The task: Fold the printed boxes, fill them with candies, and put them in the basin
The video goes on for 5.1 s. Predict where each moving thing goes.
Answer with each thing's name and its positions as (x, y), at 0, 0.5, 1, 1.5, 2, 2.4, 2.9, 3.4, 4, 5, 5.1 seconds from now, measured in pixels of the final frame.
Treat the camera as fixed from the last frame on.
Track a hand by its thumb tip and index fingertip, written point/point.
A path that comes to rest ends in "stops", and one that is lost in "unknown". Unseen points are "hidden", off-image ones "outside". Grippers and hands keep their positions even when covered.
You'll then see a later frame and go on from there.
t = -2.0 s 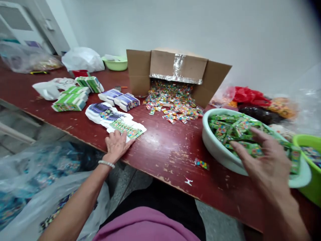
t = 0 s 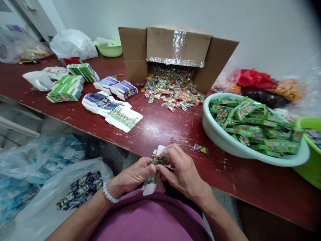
green printed candy box: (154, 170) (154, 176) (150, 176) (155, 158) (157, 157) (154, 165) (152, 167) (153, 164) (149, 162) (134, 186) (131, 179)
left hand: (157, 169)/(168, 175) (158, 169)/(165, 180) (157, 168)/(161, 178) (163, 159)/(162, 159) (157, 156)/(155, 144) (156, 156)/(155, 154) (151, 148)/(163, 153) (153, 147)/(163, 149) (151, 147)/(158, 146) (126, 191)/(133, 185) (130, 183)/(136, 179)
right hand: (160, 165)/(161, 161) (163, 166)/(166, 169) (161, 165)/(165, 169) (163, 150)/(164, 158) (161, 153)/(163, 145) (160, 152)/(162, 147) (159, 153)/(158, 156) (158, 151)/(159, 153) (153, 151)/(154, 154) (174, 116)/(171, 116) (174, 115)/(171, 114)

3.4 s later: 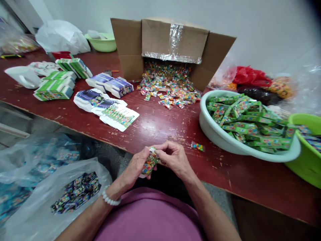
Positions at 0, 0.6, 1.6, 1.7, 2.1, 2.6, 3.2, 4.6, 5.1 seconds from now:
green printed candy box: (149, 164) (145, 162) (130, 187) (126, 181) (133, 159) (141, 161) (142, 167) (142, 165) (251, 113)
small clear candy packet: hidden hidden (166, 113) (165, 116) (164, 120) (147, 147) hidden hidden hidden
left hand: (149, 147)/(159, 148) (147, 147)/(155, 145) (121, 193)/(129, 186) (126, 185)/(132, 180) (138, 157)/(140, 151) (147, 161)/(148, 152) (147, 151)/(151, 146) (146, 147)/(150, 140) (132, 123)/(124, 116)
right hand: (154, 151)/(155, 153) (149, 151)/(150, 154) (170, 114)/(167, 114) (170, 113)/(168, 112) (166, 117)/(167, 119) (151, 144)/(151, 148) (145, 157)/(146, 152) (136, 178)/(141, 151) (226, 125)/(252, 104)

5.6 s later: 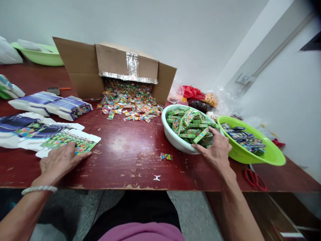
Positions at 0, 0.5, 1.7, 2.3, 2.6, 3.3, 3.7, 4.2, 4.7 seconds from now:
green printed candy box: (84, 145) (93, 156) (116, 209) (110, 210) (111, 192) (114, 199) (112, 203) (110, 203) (107, 201)
left hand: (90, 146)/(78, 148) (96, 153)/(87, 153) (115, 207)/(136, 194) (126, 228)/(124, 217) (125, 195)/(125, 197) (116, 191)/(114, 178) (113, 192)/(110, 179) (103, 179)/(126, 177) (106, 178)/(126, 184)
right hand: (194, 142)/(209, 128) (196, 149)/(208, 133) (119, 200)/(118, 192) (118, 204)/(120, 203) (120, 182)/(120, 187) (120, 178)/(121, 179) (117, 183)/(120, 182) (114, 186)/(116, 187) (112, 183)/(116, 186)

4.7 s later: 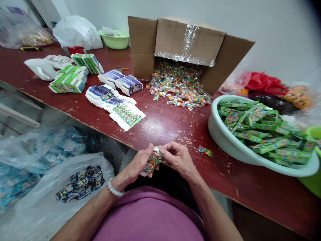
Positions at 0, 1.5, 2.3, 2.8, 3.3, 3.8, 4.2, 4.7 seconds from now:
green printed candy box: (152, 163) (142, 162) (140, 164) (147, 166) (145, 169) (145, 172) (146, 171) (204, 120)
small clear candy packet: hidden (154, 153) (156, 151) (150, 158) hidden hidden hidden hidden
left hand: (154, 145)/(165, 156) (146, 166)/(145, 161) (147, 163)/(146, 156) (155, 168)/(153, 159) (150, 156)/(153, 151) (145, 147)/(159, 150) (151, 150)/(159, 149) (144, 129)/(142, 122)
right hand: (159, 151)/(160, 154) (163, 131)/(161, 128) (158, 149)/(158, 148) (153, 152)/(154, 157) (149, 159)/(149, 151) (150, 162)/(150, 163) (148, 170)/(149, 162) (199, 130)/(214, 106)

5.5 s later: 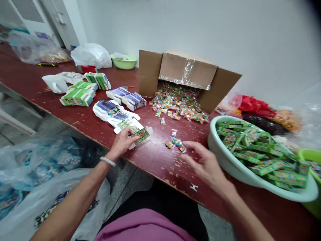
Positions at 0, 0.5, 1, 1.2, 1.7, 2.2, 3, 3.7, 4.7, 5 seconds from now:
green printed candy box: (139, 136) (158, 158) (146, 157) (147, 178) (156, 181) (157, 186) (160, 173) (158, 186) stops
left hand: (141, 137)/(134, 136) (155, 154)/(149, 155) (144, 158)/(138, 160) (155, 186)/(160, 179) (159, 195)/(164, 198) (165, 196)/(165, 196) (160, 176)/(158, 165) (159, 175)/(159, 169) (160, 163)/(169, 182) (160, 164)/(166, 168)
right hand: (182, 154)/(183, 143) (167, 151)/(167, 145) (155, 148)/(157, 140) (154, 158)/(152, 155) (160, 177)/(162, 161) (166, 190)/(163, 181) (163, 167)/(162, 168) (163, 168)/(164, 167) (165, 171)/(163, 171) (165, 174)/(163, 177)

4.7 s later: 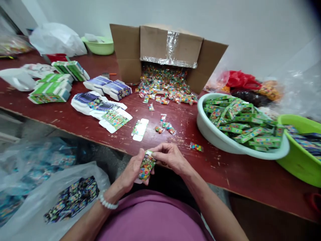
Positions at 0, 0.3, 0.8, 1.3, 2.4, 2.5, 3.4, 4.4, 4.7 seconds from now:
green printed candy box: (146, 167) (146, 167) (145, 170) (133, 185) (142, 170) (147, 171) (142, 175) (163, 151) (250, 106)
small clear candy packet: (172, 131) (172, 131) (172, 131) (172, 131) (156, 159) (154, 163) hidden hidden hidden
left hand: (146, 148)/(158, 163) (146, 149)/(155, 152) (148, 152)/(153, 152) (136, 181)/(135, 176) (146, 173)/(149, 165) (149, 176)/(154, 167) (143, 152)/(151, 164) (145, 138)/(149, 135) (144, 130)/(135, 127)
right hand: (151, 154)/(150, 154) (150, 156)/(149, 160) (153, 154)/(150, 156) (172, 131)/(175, 132) (158, 160)/(158, 156) (157, 162)/(155, 161) (148, 162)/(144, 164) (162, 158)/(167, 133) (231, 107)/(273, 85)

